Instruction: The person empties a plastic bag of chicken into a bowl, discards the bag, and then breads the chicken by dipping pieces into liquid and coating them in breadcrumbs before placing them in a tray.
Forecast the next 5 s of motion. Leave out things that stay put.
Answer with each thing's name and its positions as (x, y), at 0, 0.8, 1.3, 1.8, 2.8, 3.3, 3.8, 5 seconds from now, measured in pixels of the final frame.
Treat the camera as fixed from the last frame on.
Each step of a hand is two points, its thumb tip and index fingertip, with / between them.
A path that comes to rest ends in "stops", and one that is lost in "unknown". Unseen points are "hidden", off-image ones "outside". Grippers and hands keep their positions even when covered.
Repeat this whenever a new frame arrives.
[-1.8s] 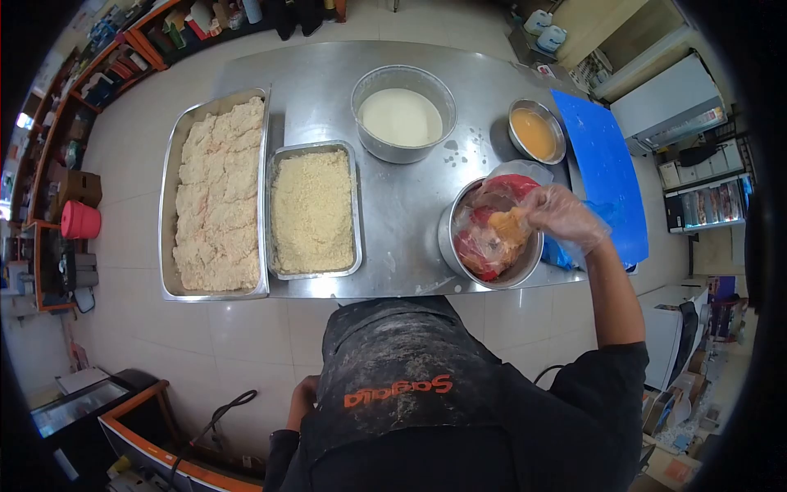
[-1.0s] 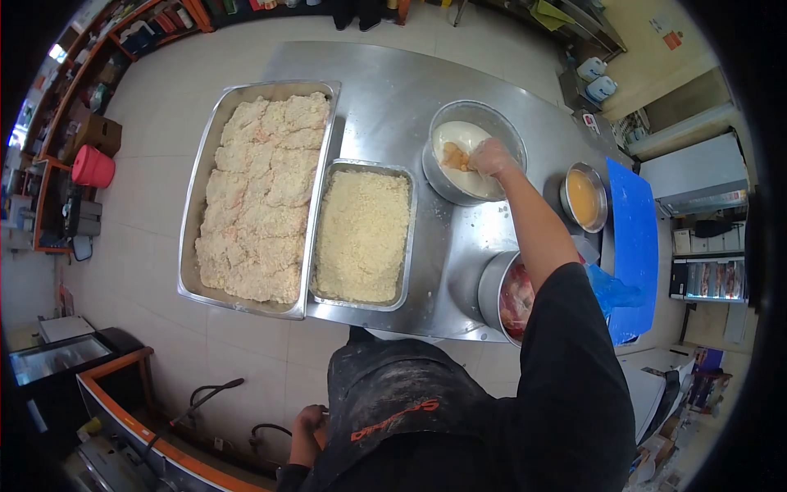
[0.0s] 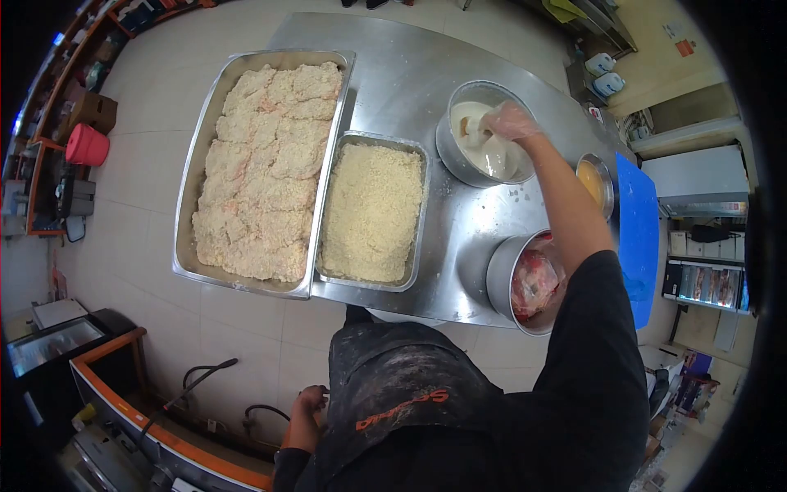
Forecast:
chicken fillet: (473, 130) (495, 130) (508, 128) (506, 138) (383, 209) (361, 193) stops
left hand: (325, 391)/(328, 393) (312, 387)/(315, 388) (302, 376)/(307, 378) (313, 387)/(315, 388) (287, 364)/(289, 366) (287, 384)/(287, 387) (277, 340)/(279, 341) (294, 376)/(298, 379)
right hand: (486, 120)/(499, 124) (506, 119)/(522, 108) (524, 117)/(533, 110) (523, 126)/(526, 122) (400, 175)/(418, 174) (356, 250)/(393, 220) (369, 214)/(387, 188) (351, 211)/(352, 175)

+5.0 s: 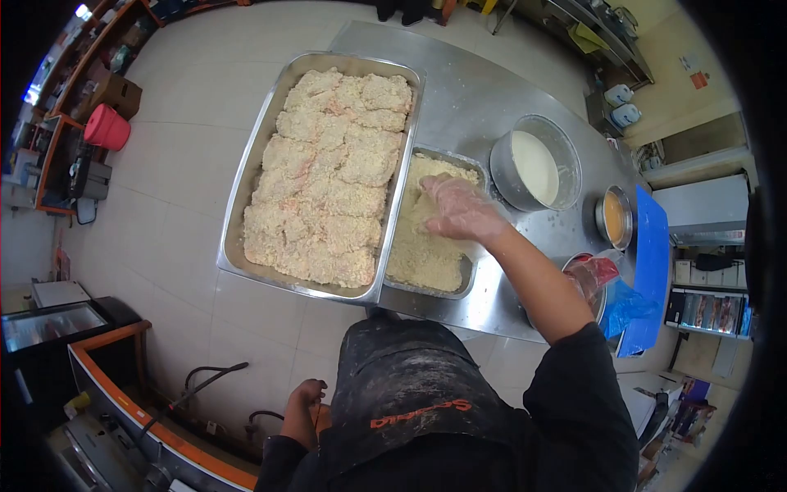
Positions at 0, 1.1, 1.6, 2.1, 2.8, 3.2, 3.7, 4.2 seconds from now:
chicken fillet: (440, 206) (440, 206) (440, 206) (440, 206) (442, 205) (429, 229) (431, 235) (450, 223)
left hand: (323, 385)/(325, 387) (316, 381)/(314, 385) (310, 379)/(308, 389) (316, 379)/(314, 385) (314, 372)/(316, 375) (316, 386)/(317, 389) (318, 374)/(319, 377) (323, 370)/(324, 373)
right hand: (430, 223)/(431, 189) (427, 246)/(450, 210) (422, 234)/(442, 196) (416, 232)/(434, 191) (447, 203)/(450, 202) (432, 233)/(453, 222) (436, 244)/(446, 227) (459, 221)/(460, 214)

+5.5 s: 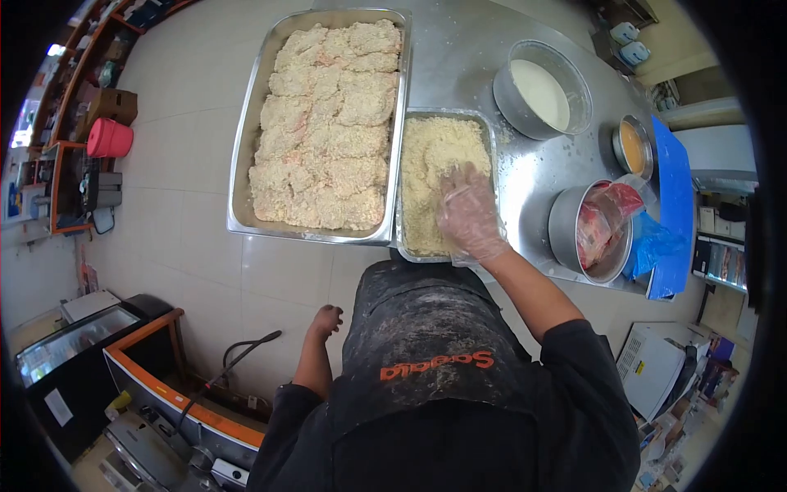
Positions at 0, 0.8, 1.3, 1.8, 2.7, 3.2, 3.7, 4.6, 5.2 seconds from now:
chicken fillet: (450, 150) (449, 158) (449, 164) (461, 167) (355, 77) (354, 117) hidden hidden hidden
clear plastic bag with red print: (607, 214) (607, 214) (607, 214) (607, 214) (607, 214) (607, 214) (607, 214) (584, 210) (643, 238)
left hand: (340, 310)/(342, 312) (411, 250)/(401, 259) (373, 257)/(372, 264) (334, 331)/(329, 346) (338, 327)/(336, 337) (346, 329)/(343, 339) (339, 302)/(328, 309) (448, 322)/(430, 325) (604, 232)/(586, 211)
right hand: (448, 199)/(451, 174) (449, 182)/(451, 174) (469, 158)/(454, 132) (462, 165)/(465, 154) (367, 73)/(373, 75) (348, 112)/(352, 113) (613, 213)/(609, 206) (587, 211)/(590, 203) (667, 244)/(658, 230)

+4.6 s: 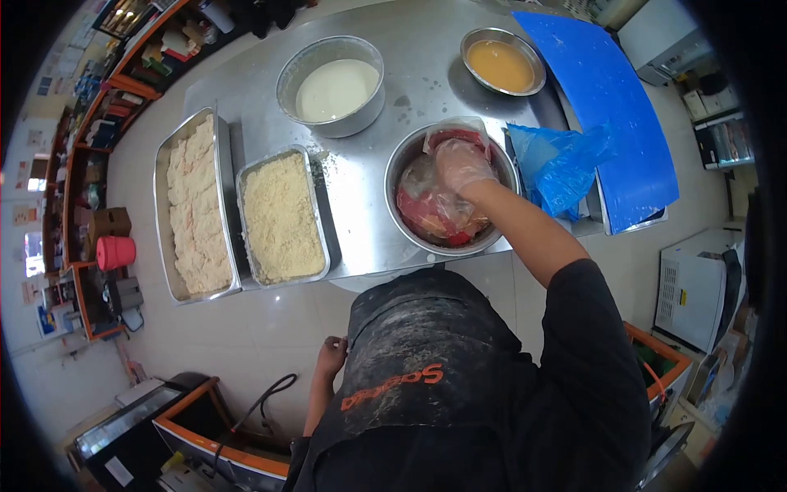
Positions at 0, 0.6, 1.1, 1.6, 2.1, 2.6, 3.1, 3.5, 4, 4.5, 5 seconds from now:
clear plastic bag with red print: (443, 172) (472, 172) (450, 191) (470, 198) (476, 197) (483, 170) (463, 134) (442, 129) (466, 138) (641, 216) (712, 241)
left hand: (346, 338)/(339, 343) (395, 200)/(378, 186) (384, 172)/(400, 164) (403, 173)/(422, 176) (426, 178)/(433, 178) (408, 179)/(390, 164) (437, 147)/(428, 149) (426, 151)/(418, 151) (434, 155)/(424, 152) (548, 188)/(540, 150) (558, 148)/(535, 133)
right hand: (441, 172)/(448, 159) (491, 158)/(473, 147) (482, 213)/(447, 166) (458, 197)/(443, 186) (444, 212)/(441, 204) (520, 175)/(517, 150) (481, 194)/(482, 198) (493, 192)/(493, 178) (480, 185)/(483, 161) (647, 240)/(646, 205) (706, 238)/(707, 236)

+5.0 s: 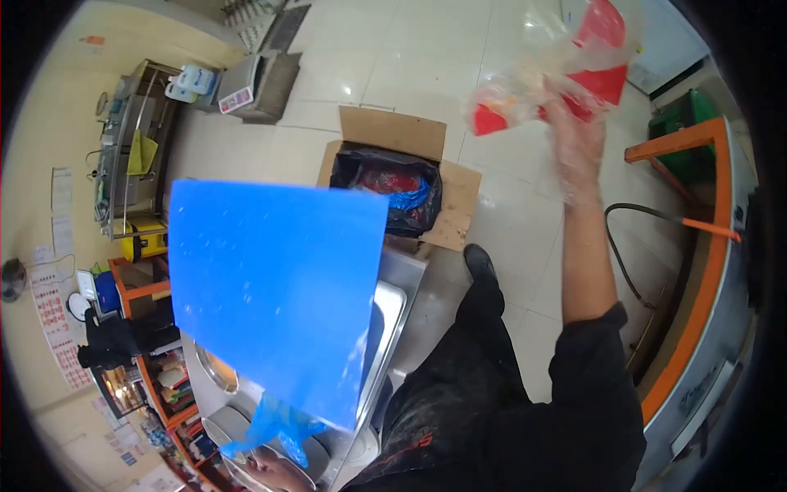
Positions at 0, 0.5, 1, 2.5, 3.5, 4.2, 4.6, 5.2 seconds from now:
clear plastic bag with red print: (566, 74) (368, 173) hidden hidden hidden hidden hidden hidden
small red-labelled plastic bag of chicken: (309, 460) (309, 460) (309, 460) (284, 456) (287, 470) (297, 476) (284, 486) (297, 477)
left hand: (256, 456)/(248, 458) outside outside outside (395, 488)/(392, 487) (419, 485)/(418, 484) (407, 487)/(407, 485) outside
right hand: (547, 92)/(544, 78) (411, 188)/(408, 185) (246, 366)/(225, 328) (288, 473)/(289, 470) (280, 482)/(282, 479) (293, 490)/(288, 484) outside outside/(290, 485)

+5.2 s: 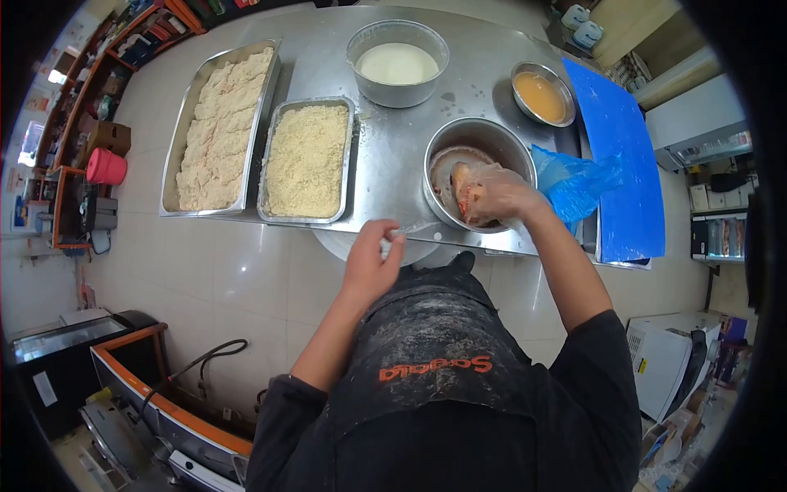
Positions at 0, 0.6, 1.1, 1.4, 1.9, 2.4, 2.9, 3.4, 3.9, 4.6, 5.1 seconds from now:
small red-labelled plastic bag of chicken: (469, 194) (484, 186) (497, 178) (507, 188) (491, 188) (497, 193) (486, 196) (481, 196) (469, 200) stops
chicken fillet: hidden hidden (516, 152) (511, 154) (515, 167) (516, 145) (506, 151) (511, 162) (492, 176) (486, 180) (486, 184)
left hand: (400, 240)/(395, 228) (457, 212)/(456, 200) (478, 203)/(468, 176) (510, 192)/(490, 150) (480, 147)/(476, 140) (536, 138)/(532, 134) (496, 160)/(491, 162) (500, 188)/(487, 177) (351, 269)/(347, 273) (338, 330)/(333, 340) (335, 328)/(332, 337)
right hand: (478, 204)/(477, 189) (484, 181)/(486, 175) (522, 174)/(512, 150) (523, 167)/(519, 139) (519, 155)/(516, 138) (520, 152)/(502, 147) (517, 148)/(508, 147) (539, 132)/(523, 139) (500, 138)/(497, 154) (499, 210)/(496, 200) (495, 183)/(490, 179)

